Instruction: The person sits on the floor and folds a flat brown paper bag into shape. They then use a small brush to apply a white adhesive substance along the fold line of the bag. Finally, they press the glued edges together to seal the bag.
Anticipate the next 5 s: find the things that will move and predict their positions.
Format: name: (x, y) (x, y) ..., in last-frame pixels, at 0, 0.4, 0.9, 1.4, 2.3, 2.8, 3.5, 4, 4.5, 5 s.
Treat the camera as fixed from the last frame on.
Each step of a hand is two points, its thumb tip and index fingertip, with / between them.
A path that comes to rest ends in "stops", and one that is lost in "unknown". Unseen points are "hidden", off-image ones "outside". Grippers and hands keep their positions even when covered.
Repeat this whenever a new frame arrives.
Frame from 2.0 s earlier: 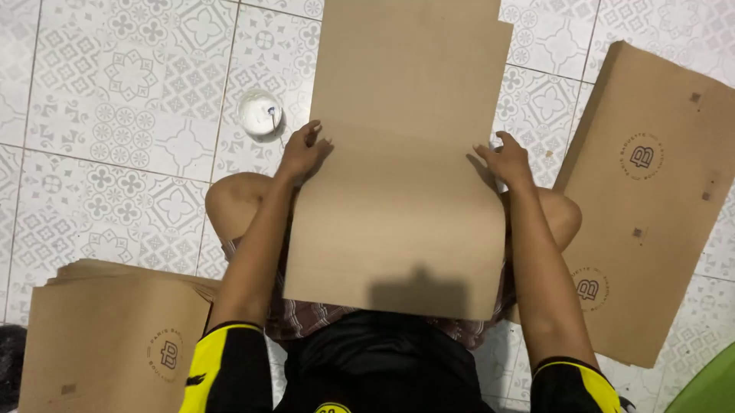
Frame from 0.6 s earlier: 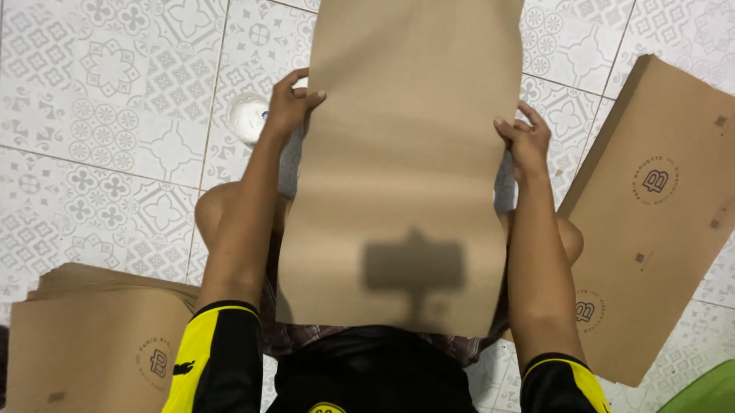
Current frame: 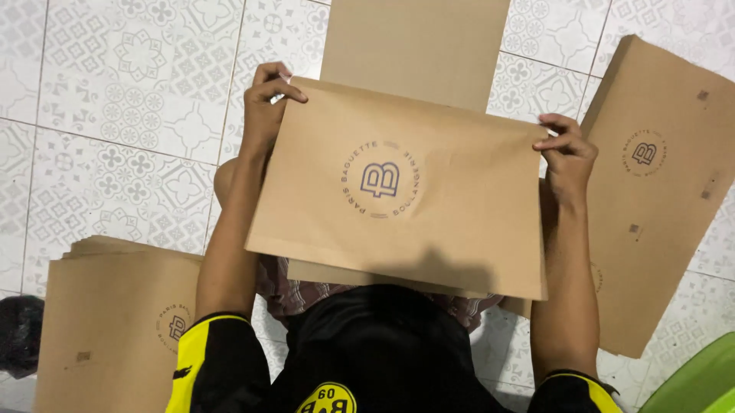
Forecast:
brown paper bag with logo: (402, 184) (397, 196) (395, 198) (393, 197) (409, 201) (416, 195) (412, 201) (425, 213) (404, 203) (393, 198)
left hand: (296, 101)/(303, 100) (278, 126)/(300, 115) (306, 140)/(305, 115) (310, 144)/(303, 130) (380, 136)/(374, 133) (422, 144)/(417, 136) (455, 149)/(452, 141) (498, 151)/(491, 146) (366, 151)/(354, 135) (328, 153)/(321, 130)
right hand: (535, 141)/(539, 147) (528, 164)/(540, 149) (401, 213)/(408, 130) (409, 173)/(394, 143) (419, 178)/(417, 144) (458, 164)/(465, 147) (510, 169)/(528, 138) (521, 154)/(524, 150) (533, 148)/(536, 151) (431, 147)/(434, 145)

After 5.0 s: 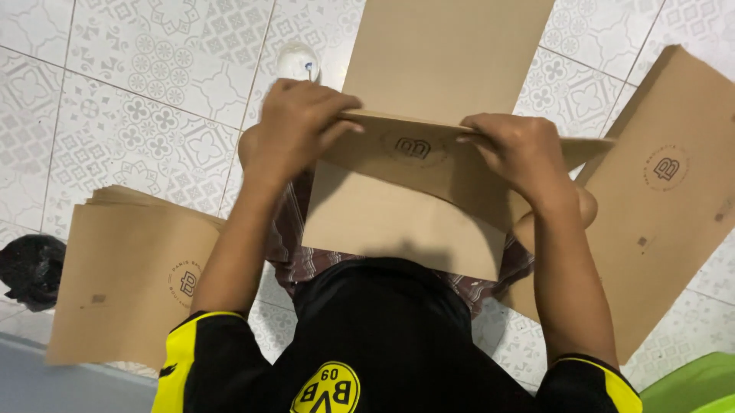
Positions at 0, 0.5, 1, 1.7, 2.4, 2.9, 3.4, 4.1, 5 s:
brown paper bag with logo: (419, 181) (407, 165) (415, 167) (408, 167) (414, 171) (421, 150) (426, 138) (418, 148) (413, 145)
left hand: (362, 128)/(358, 104) (329, 62)/(331, 70) (335, 65)/(337, 65) (322, 73)/(324, 67) (334, 81)/(332, 82) (321, 32)/(318, 30) (347, 10)/outside (363, 150)/(358, 136) (300, 156)/(308, 155)
right hand: (464, 134)/(467, 133) (479, 103)/(476, 104) (437, 113)/(439, 95) (381, 90)/(383, 86) (346, 86)/(341, 83) (554, 80)/(552, 71) (589, 80)/(571, 45) (474, 173)/(483, 169) (556, 203)/(543, 197)

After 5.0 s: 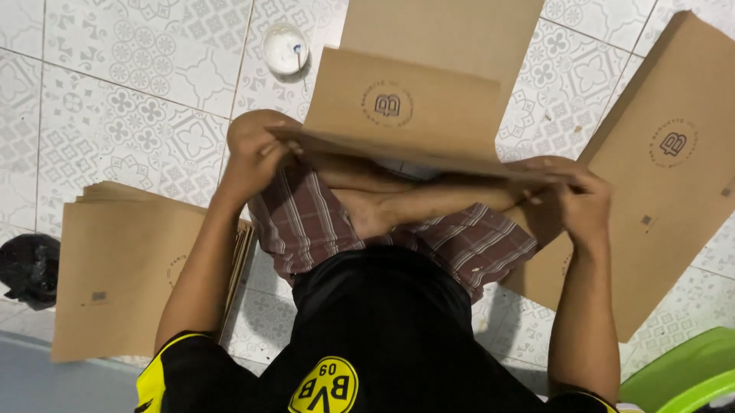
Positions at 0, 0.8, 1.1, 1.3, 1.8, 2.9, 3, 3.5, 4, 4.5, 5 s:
brown paper bag with logo: (408, 128) (389, 136) (388, 143) (402, 143) (394, 140) (408, 136) (412, 134) (409, 129) (416, 128) (420, 132) (423, 130)
left hand: (290, 144)/(298, 143) (317, 158)/(300, 107) (314, 169)/(309, 134) (316, 171)/(314, 140) (319, 162)/(314, 156) (374, 165)/(374, 164) (392, 170)/(394, 160) (391, 160)/(396, 159) (406, 162)/(410, 162) (409, 168)/(411, 167) (314, 183)/(322, 177)
right hand: (558, 184)/(545, 178) (383, 177)/(378, 132) (378, 191)/(370, 138) (358, 193)/(343, 129) (365, 179)/(348, 150) (438, 181)/(428, 156) (440, 182)/(431, 164) (501, 179)/(499, 167) (432, 182)/(440, 158) (515, 190)/(511, 181) (508, 209)/(497, 201)

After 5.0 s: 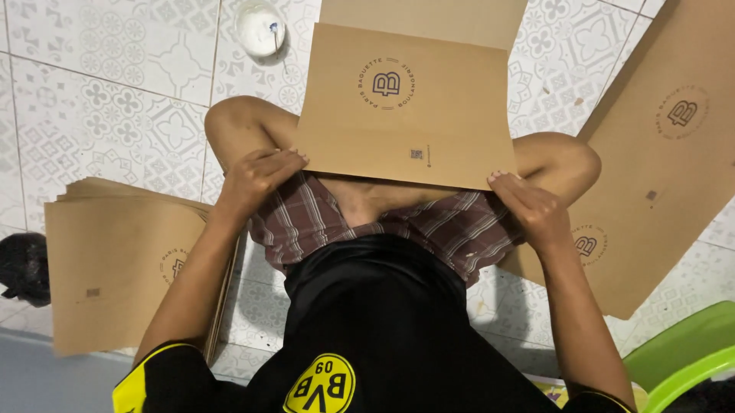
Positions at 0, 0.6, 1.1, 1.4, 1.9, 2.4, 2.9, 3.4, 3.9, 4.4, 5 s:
brown paper bag with logo: (408, 109) (417, 30) (436, 20) (436, 20) outside outside outside outside outside (423, 16) (410, 1)
left hand: (294, 171)/(304, 164) (289, 37)/(312, 31) (305, 40)/(318, 44) (362, 103)/(369, 81) (400, 76)/(408, 33) (397, 82)/(389, 50) (345, 54)/(324, 33) (334, 50)/(326, 50) (294, 36)/(329, 46) (333, 90)/(334, 66) (224, 27)/(233, 45)
right hand: (502, 191)/(490, 182) (556, 92)/(525, 78) (560, 97)/(533, 72) (460, 119)/(466, 86) (400, 77)/(410, 37) (411, 104)/(426, 63) (489, 91)/(504, 89) (522, 56)/(523, 64) (523, 52)/(520, 55) (491, 110)/(502, 80) (373, 79)/(378, 74)

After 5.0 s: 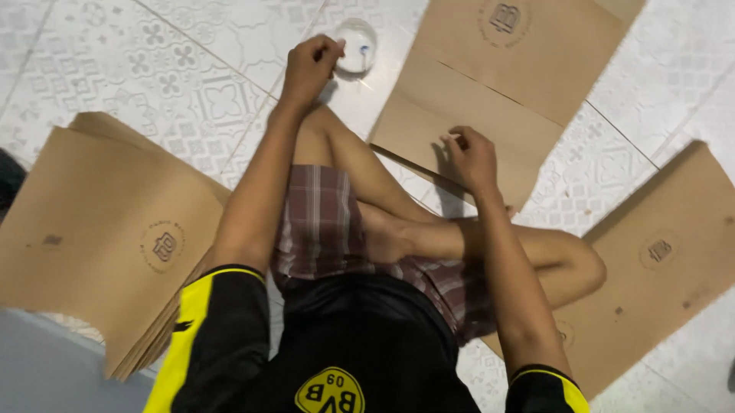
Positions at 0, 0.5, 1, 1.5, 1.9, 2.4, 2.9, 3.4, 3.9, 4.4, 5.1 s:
brown paper bag with logo: (485, 83) (496, 80) (496, 80) (496, 80) (496, 80) (496, 80) (496, 80) (496, 80) (504, 95) (483, 124) (477, 130)
small cup of white glue: (355, 48) (354, 51) (358, 51) (365, 52) (366, 54) (369, 54) (357, 46) (347, 43) stops
small blue-tipped glue brush: (363, 63) (362, 68) (384, 64) (378, 63) (376, 67) (374, 68) (384, 64) (427, 149) (497, 147) (495, 190) (548, 146)
left hand: (343, 43)/(340, 61) (335, 42)/(327, 51) (338, 40)/(332, 44) (345, 39)/(338, 42) (345, 41)/(340, 43) (346, 43)/(339, 46) (335, 31)/(329, 36) (329, 27)/(323, 10) (364, 64)/(371, 57) (407, 125)/(393, 82) (404, 160)/(422, 92)
right hand: (444, 138)/(448, 135) (356, 92)/(359, 80) (396, 76)/(395, 81) (387, 75)/(383, 73) (384, 78)/(381, 78) (382, 78)/(379, 74) (393, 79)/(385, 80) (426, 164)/(422, 161) (498, 169)/(493, 167) (507, 206)/(501, 208) (561, 162)/(551, 161)

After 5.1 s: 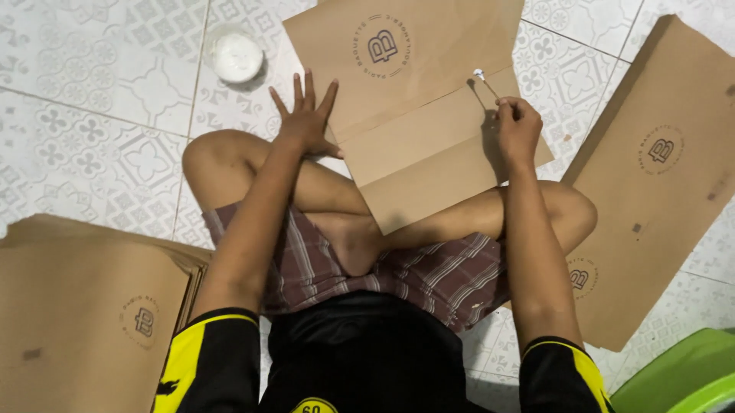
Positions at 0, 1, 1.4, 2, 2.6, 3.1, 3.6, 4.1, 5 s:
brown paper bag with logo: (416, 98) (420, 95) (425, 96) (429, 95) (428, 95) (428, 94) stops
small blue-tipped glue brush: (489, 88) (478, 87) (452, 99) (444, 101) (416, 110) (434, 106) (387, 123) (357, 131) (358, 131)
right hand: (506, 102)/(496, 104) (493, 98)/(484, 100) (467, 109)/(462, 109) (459, 112)/(454, 111) (432, 126)/(426, 128) (447, 120)/(441, 121) (398, 138)/(396, 141) (369, 144)/(367, 143) (371, 144)/(368, 146)

